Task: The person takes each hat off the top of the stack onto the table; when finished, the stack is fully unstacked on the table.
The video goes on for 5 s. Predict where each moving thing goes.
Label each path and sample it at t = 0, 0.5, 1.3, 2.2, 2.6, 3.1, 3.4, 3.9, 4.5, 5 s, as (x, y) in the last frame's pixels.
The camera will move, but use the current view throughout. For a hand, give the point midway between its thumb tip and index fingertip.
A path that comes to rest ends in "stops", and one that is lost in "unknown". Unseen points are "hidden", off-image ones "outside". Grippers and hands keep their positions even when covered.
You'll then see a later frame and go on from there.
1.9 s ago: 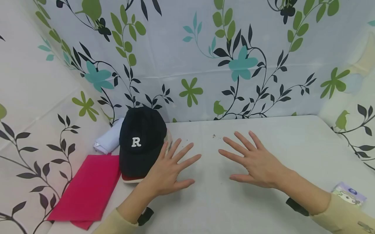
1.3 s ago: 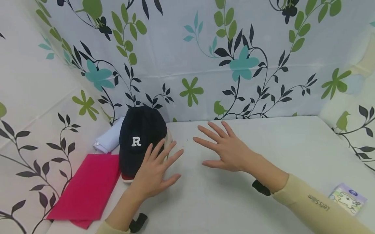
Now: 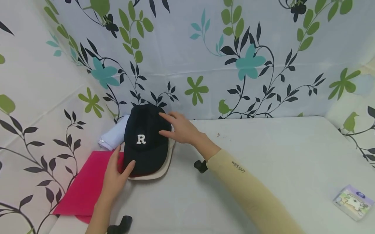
black cap with white R: (146, 138) (146, 138) (145, 138) (143, 133) (144, 126) (157, 116) (170, 114) (181, 115) (191, 119) (195, 124)
left hand: (125, 154) (123, 158) (124, 158) (123, 152) (123, 144) (137, 134) (150, 132) (162, 134) (172, 137) (177, 141)
right hand: (158, 123) (152, 122) (152, 121) (148, 113) (150, 105) (165, 95) (179, 92) (191, 95) (200, 99) (203, 104)

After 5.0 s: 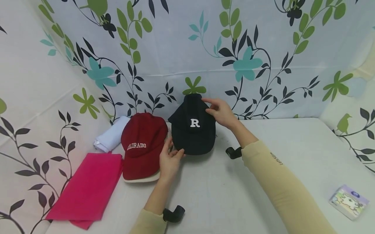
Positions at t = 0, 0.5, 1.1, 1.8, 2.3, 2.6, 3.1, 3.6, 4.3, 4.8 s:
black cap with white R: (193, 125) (195, 130) (196, 135) stops
left hand: (175, 143) (177, 147) (178, 152) (177, 154) (178, 152) (179, 148) (175, 142) (165, 137) (139, 132) (124, 131)
right hand: (201, 105) (203, 112) (204, 118) (201, 120) (201, 120) (199, 119) (190, 133) (185, 156) (184, 156) (174, 143)

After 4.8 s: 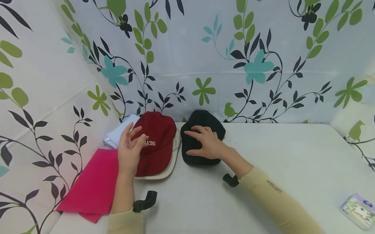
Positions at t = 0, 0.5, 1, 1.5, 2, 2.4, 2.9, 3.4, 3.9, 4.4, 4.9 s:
left hand: (136, 128) (127, 135) (122, 146) (124, 154) (128, 161) (131, 163) (131, 164) (131, 165) (132, 165) (133, 163) (130, 162)
right hand: (183, 142) (168, 131) (161, 124) (157, 121) (157, 123) (159, 126) (159, 126) (159, 127) (158, 126) stops

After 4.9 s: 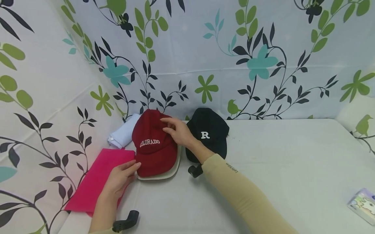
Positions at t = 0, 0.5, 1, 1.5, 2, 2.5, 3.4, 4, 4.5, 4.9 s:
red Colorado cap: (155, 142) (154, 137) (154, 132) (154, 123) (156, 119) (161, 109) (190, 118) (211, 122) (227, 120) (241, 121)
left hand: (135, 161) (131, 153) (131, 148) (130, 138) (133, 132) (139, 125) (167, 130) (187, 135) (204, 135) (216, 136)
right hand: (159, 125) (163, 119) (164, 113) (165, 105) (169, 100) (176, 91) (203, 98) (224, 99) (243, 98) (256, 100)

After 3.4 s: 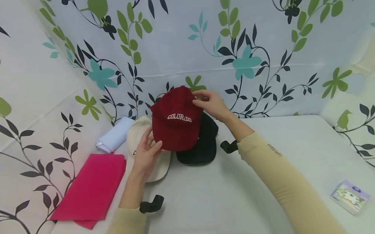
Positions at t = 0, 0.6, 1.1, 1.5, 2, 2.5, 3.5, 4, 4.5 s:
red Colorado cap: (177, 120) (198, 122) (214, 120) (228, 121) (236, 122) (241, 126) (246, 137) (246, 141) (246, 141)
left hand: (154, 132) (175, 137) (192, 135) (204, 136) (214, 139) (221, 144) (227, 155) (225, 158) (224, 155)
right hand: (190, 99) (211, 99) (229, 98) (241, 99) (248, 100) (250, 103) (255, 116) (254, 120) (254, 115)

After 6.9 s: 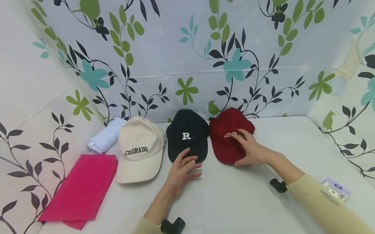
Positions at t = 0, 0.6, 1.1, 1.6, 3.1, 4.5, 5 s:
left hand: (188, 154) (188, 155) (184, 152) (165, 156) (112, 172) stops
right hand: (229, 148) (227, 145) (220, 133) (199, 130) (154, 127) (148, 131) (148, 129)

